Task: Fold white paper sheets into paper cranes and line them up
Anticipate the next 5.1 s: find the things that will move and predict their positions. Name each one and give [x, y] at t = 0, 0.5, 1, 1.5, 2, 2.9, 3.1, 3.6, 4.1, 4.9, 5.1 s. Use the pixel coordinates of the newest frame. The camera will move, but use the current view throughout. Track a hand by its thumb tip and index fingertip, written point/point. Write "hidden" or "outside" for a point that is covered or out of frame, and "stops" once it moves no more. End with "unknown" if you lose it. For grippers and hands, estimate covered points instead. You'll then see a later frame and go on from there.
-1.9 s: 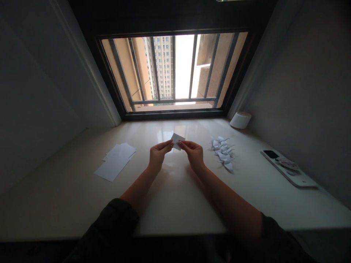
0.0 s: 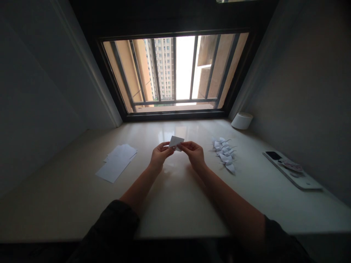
left hand: [175, 148]/[172, 143] [174, 149]/[173, 141] [176, 147]/[176, 150] [177, 148]/[177, 151] [178, 150]/[179, 152] [171, 144]/[170, 144] [171, 144]/[169, 141] [179, 153]/[177, 140] [176, 149]/[176, 141] [173, 145]/[172, 144] [173, 145]/[171, 144]
right hand: [180, 146]/[182, 145] [182, 145]/[183, 144] [180, 147]/[181, 145] [180, 147]/[187, 145] [183, 145]/[187, 146] [174, 153]/[175, 145] [175, 151]/[175, 144] [180, 148]/[179, 141] stops

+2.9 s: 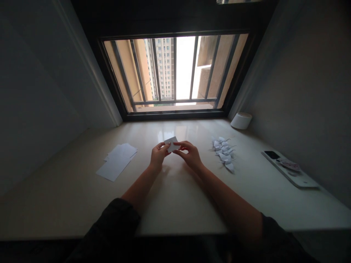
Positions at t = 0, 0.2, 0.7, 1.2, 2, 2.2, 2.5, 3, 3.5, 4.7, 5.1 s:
left hand: [171, 143]/[171, 143] [171, 143]/[169, 140] [179, 152]/[177, 139] [177, 148]/[176, 140] [173, 144]/[172, 143] [173, 144]/[172, 143] [173, 144]/[172, 143] [173, 144]/[171, 143] [174, 145]/[169, 142] [173, 145]/[167, 143] [172, 144]/[165, 143]
right hand: [174, 152]/[175, 144] [175, 150]/[175, 143] [180, 147]/[179, 140] [178, 149]/[178, 142] [179, 147]/[179, 143] [179, 147]/[179, 143] [179, 147]/[180, 142] [179, 148]/[179, 143] [179, 148]/[179, 143] [177, 149]/[182, 145] [178, 148]/[182, 145]

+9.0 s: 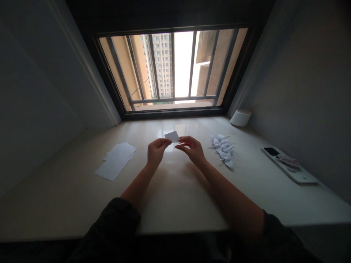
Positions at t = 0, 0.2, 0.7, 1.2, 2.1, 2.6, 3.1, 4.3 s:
small folded white paper: [172, 137] [173, 138] [173, 138] [173, 137] [172, 138] [172, 138] [175, 140] [173, 148]
left hand: [171, 143]/[171, 141] [172, 143]/[172, 142] [171, 143]/[171, 141] [171, 142]/[171, 141] [170, 142]/[169, 140] [171, 142]/[164, 141] [174, 144]/[164, 146] [171, 146]/[171, 142]
right hand: [177, 147]/[180, 141] [177, 147]/[177, 143] [177, 145]/[178, 141] [177, 144]/[178, 140] [177, 144]/[177, 140] [178, 144]/[178, 140] [177, 146]/[181, 142] [174, 151]/[172, 145]

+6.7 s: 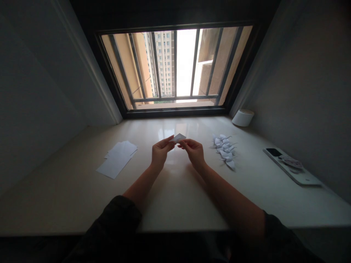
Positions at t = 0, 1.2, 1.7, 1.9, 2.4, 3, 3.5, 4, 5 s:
left hand: [174, 142]/[173, 136] [175, 142]/[174, 137] [178, 145]/[175, 138] [177, 144]/[175, 139] [177, 143]/[177, 141] [179, 146]/[180, 149] [179, 146]/[180, 149] [180, 146]/[180, 150] [185, 149]/[182, 155]
right hand: [180, 142]/[180, 142] [181, 142]/[182, 140] [182, 142]/[183, 140] [181, 142]/[183, 140] [183, 141]/[187, 141] [181, 142]/[185, 136] [180, 144]/[181, 139] [181, 142]/[179, 142] [183, 142]/[184, 149]

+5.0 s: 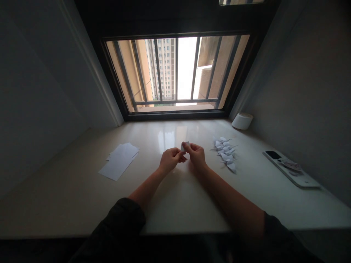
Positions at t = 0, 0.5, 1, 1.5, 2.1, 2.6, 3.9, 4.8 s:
small folded white paper: [185, 147] [182, 149] [183, 149] [181, 148] [177, 144] [176, 146] [174, 144] [176, 142]
left hand: [187, 152]/[184, 157] [177, 147]/[179, 150] [180, 147]/[180, 148] [180, 148]/[180, 150] [177, 145]/[176, 147] [176, 143]/[177, 146] [171, 141]/[173, 142] [179, 146]/[175, 136]
right hand: [185, 144]/[186, 152] [182, 145]/[181, 152] [182, 147]/[184, 141] [182, 146]/[180, 140] [183, 144]/[182, 147] [180, 148]/[179, 143] [178, 151]/[176, 147] [179, 148]/[180, 148]

